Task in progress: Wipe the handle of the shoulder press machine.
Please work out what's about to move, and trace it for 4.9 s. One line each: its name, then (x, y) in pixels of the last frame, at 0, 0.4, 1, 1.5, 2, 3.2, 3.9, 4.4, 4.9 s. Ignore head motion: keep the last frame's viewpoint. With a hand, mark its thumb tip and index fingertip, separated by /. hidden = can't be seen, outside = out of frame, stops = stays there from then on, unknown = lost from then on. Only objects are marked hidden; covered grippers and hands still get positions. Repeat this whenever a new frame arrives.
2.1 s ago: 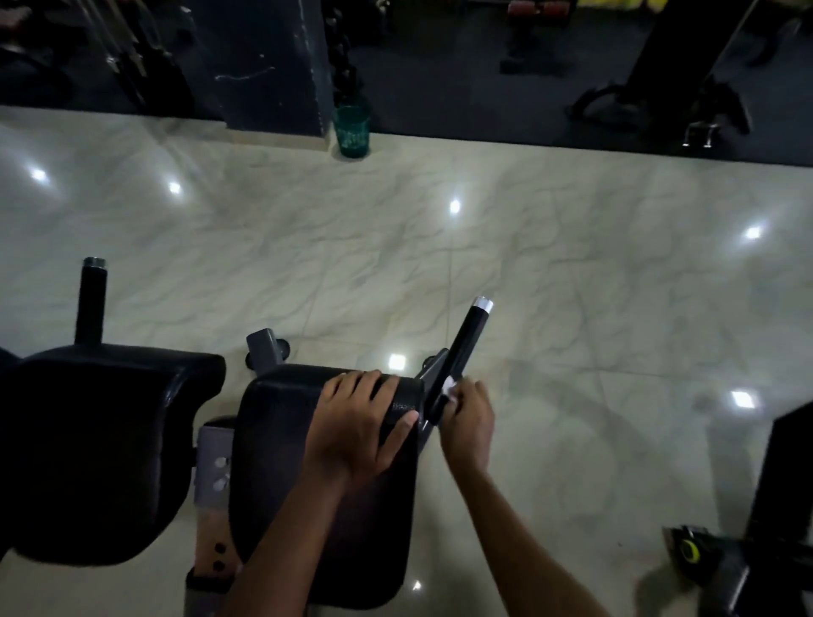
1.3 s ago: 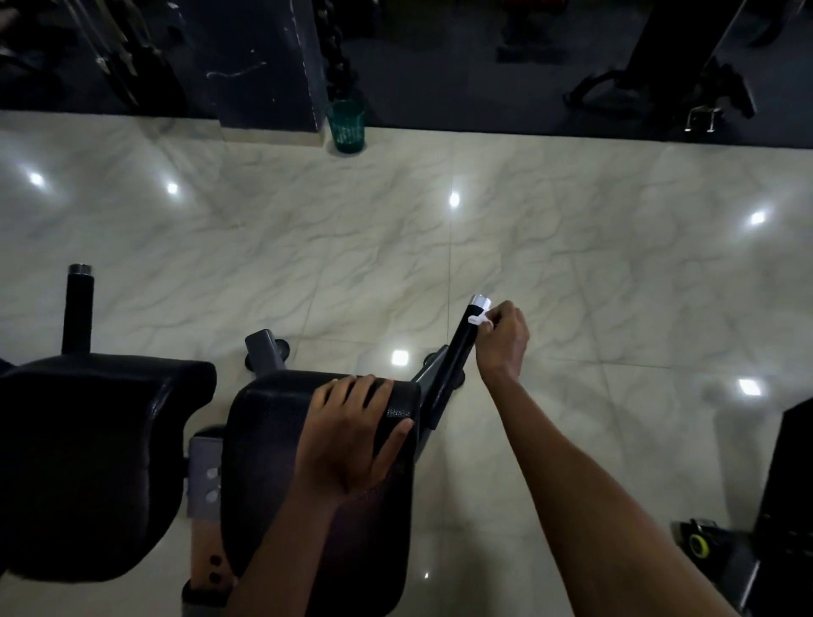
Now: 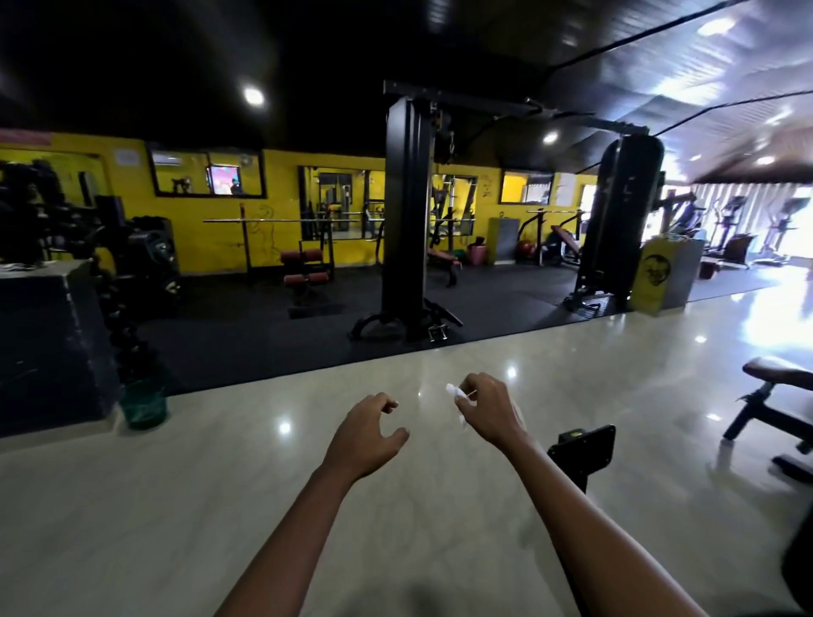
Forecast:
small white wipe: (456, 393) (517, 371) (614, 375) (741, 423) outside outside outside outside hidden
left hand: (411, 426)/(401, 406) (467, 393)/(460, 376) (546, 367)/(548, 353) (635, 397)/(640, 384) (748, 441)/(764, 433) outside outside outside outside
right hand: (455, 387)/(467, 399) (516, 374)/(529, 379) (610, 376)/(618, 381) (729, 421)/(742, 431) outside outside outside outside unknown

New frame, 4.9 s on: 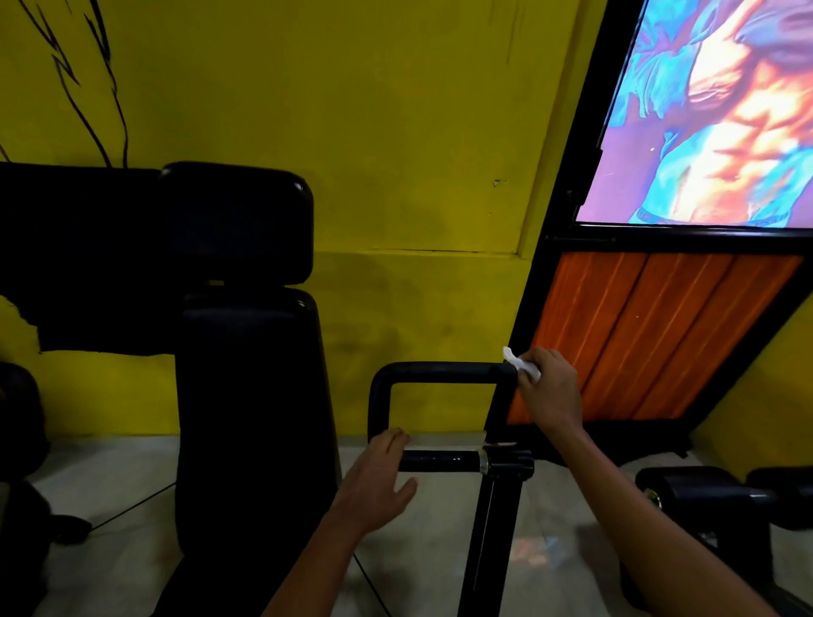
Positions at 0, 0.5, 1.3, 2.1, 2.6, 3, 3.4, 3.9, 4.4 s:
small white wipe: (521, 364) (522, 363) (485, 367) (380, 369) (507, 363) (509, 361) (455, 359) (392, 356) (389, 359)
left hand: (420, 470)/(410, 428) (390, 448)/(378, 390) (386, 463)/(374, 392) (383, 463)/(372, 393) (386, 460)/(374, 392) (386, 461)/(374, 393) (383, 457)/(375, 392) (373, 453)/(366, 388) (303, 379)/(299, 316)
right hand: (523, 370)/(522, 362) (523, 371)/(523, 357) (480, 371)/(483, 358) (392, 404)/(394, 384) (510, 380)/(517, 368) (522, 358)/(521, 363) (438, 356)/(439, 362) (400, 360)/(386, 361) (398, 364)/(385, 359)

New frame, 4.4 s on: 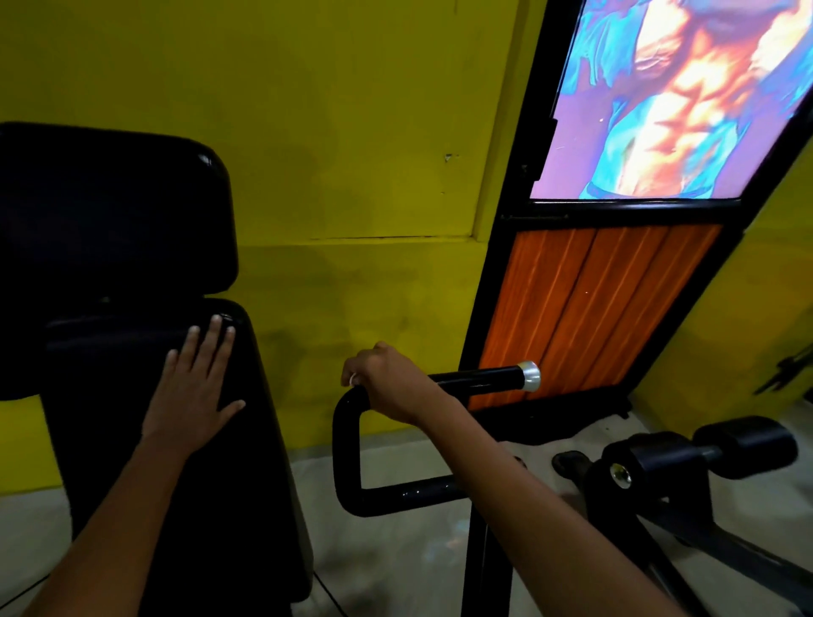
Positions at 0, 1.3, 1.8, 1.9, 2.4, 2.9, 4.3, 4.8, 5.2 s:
small white wipe: (352, 379) (468, 359) (354, 373) (350, 376) (340, 391) (336, 404) (331, 505) (376, 431) (365, 466)
left hand: (239, 413)/(225, 333) (236, 408)/(228, 331) (234, 406)/(229, 331) (235, 406)/(229, 330) (235, 405)/(228, 331) (234, 405)/(229, 330) (240, 405)/(226, 328) (254, 418)/(229, 341) (255, 419)/(229, 341)
right hand: (364, 384)/(348, 379) (462, 356)/(463, 360) (353, 374)/(355, 381) (346, 375)/(347, 382) (340, 393)/(338, 396) (331, 434)/(328, 424) (359, 513)/(330, 504) (378, 419)/(385, 416) (371, 454)/(361, 446)

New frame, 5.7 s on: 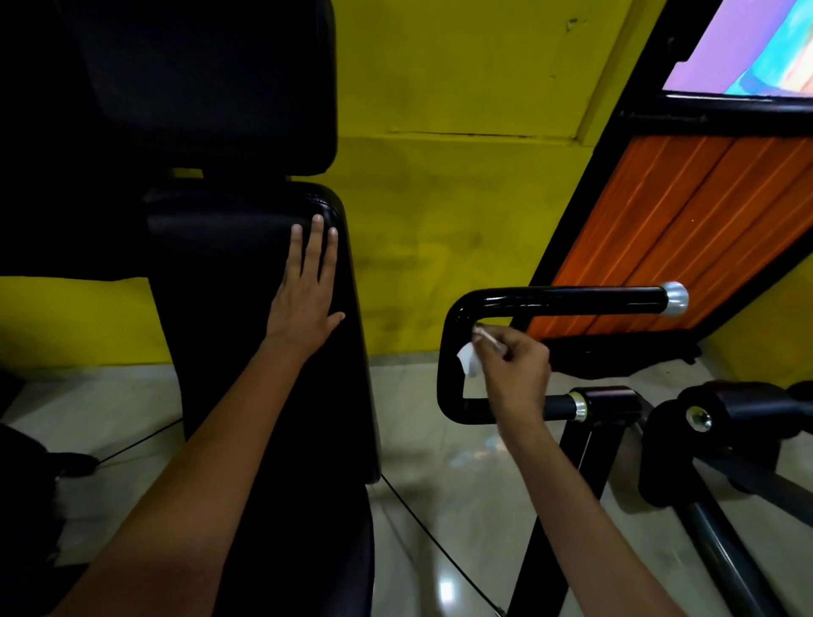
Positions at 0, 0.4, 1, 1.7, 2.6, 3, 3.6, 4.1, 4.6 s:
small white wipe: (474, 351) (465, 401) (441, 289) (429, 357) (457, 407) (464, 392) (552, 380) (557, 391) (465, 384)
left hand: (347, 317)/(327, 230) (347, 316)/(326, 228) (346, 318)/(327, 229) (347, 319)/(327, 227) (419, 324)/(408, 270) (481, 330)/(490, 276) (478, 331)/(487, 277) (477, 333)/(487, 278) (484, 335)/(494, 275)
right hand: (483, 337)/(476, 327) (474, 394)/(461, 386) (458, 320)/(452, 311) (411, 391)/(410, 396) (487, 424)/(473, 408) (477, 453)/(469, 413) (545, 425)/(539, 404) (566, 437)/(555, 409) (485, 399)/(469, 388)

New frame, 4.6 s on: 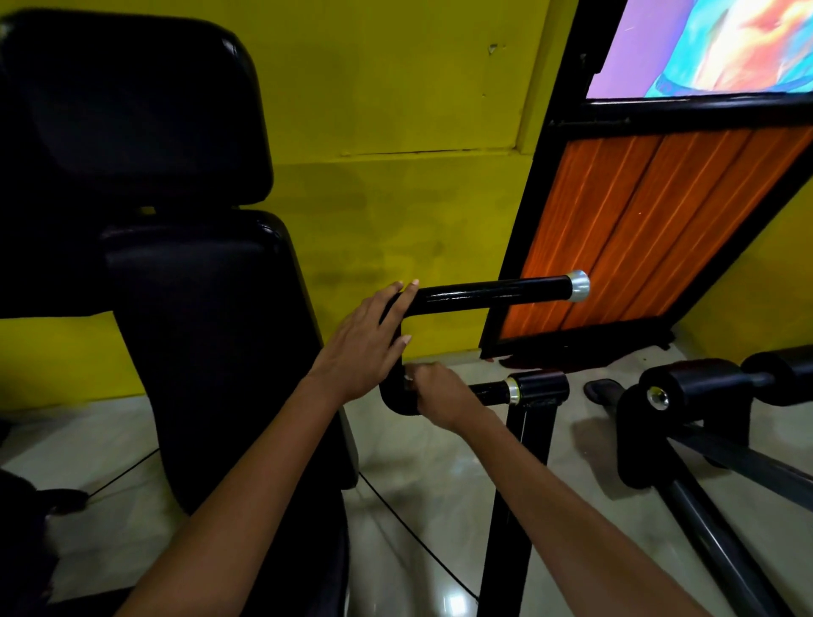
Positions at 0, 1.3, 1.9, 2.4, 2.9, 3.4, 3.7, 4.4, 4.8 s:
small white wipe: (408, 379) hidden (409, 407) (396, 419) (494, 402) (403, 415) (475, 404) (472, 342) (475, 413)
left hand: (410, 332)/(412, 278) (410, 335)/(413, 280) (408, 336)/(412, 281) (408, 335)/(411, 280) (407, 335)/(411, 282) (407, 336)/(410, 281) (408, 338)/(411, 281) (387, 379)/(369, 322) (317, 541)/(284, 458)
right hand: (426, 391)/(412, 383) (459, 383)/(450, 382) (419, 411)/(406, 399) (424, 416)/(412, 418) (504, 409)/(502, 408) (434, 424)/(415, 416) (498, 408)/(477, 402) (484, 335)/(480, 330) (472, 408)/(489, 414)

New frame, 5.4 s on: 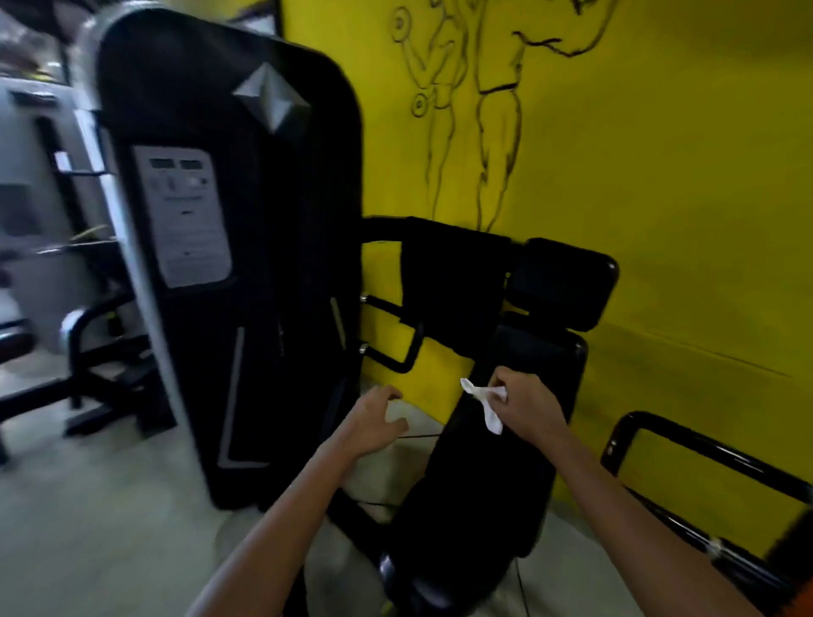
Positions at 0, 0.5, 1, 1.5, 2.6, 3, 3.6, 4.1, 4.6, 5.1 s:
small white wipe: (485, 399) (214, 458) outside outside (257, 359) (338, 356) (364, 345) (390, 362) hidden hidden
left hand: (403, 421)/(395, 394) (82, 564)/(47, 527) outside outside (190, 341)/(206, 325) (294, 345)/(305, 333) (352, 347)/(365, 336) (352, 351)/(364, 342) (352, 351)/(365, 342) (351, 363)/(363, 343)
right hand: (487, 393)/(492, 396) (219, 447)/(231, 444) outside outside (253, 355)/(257, 354) (338, 343)/(346, 349) (364, 349)/(363, 346) (388, 368)/(388, 362) (372, 358)/(371, 356) (391, 375)/(396, 368)

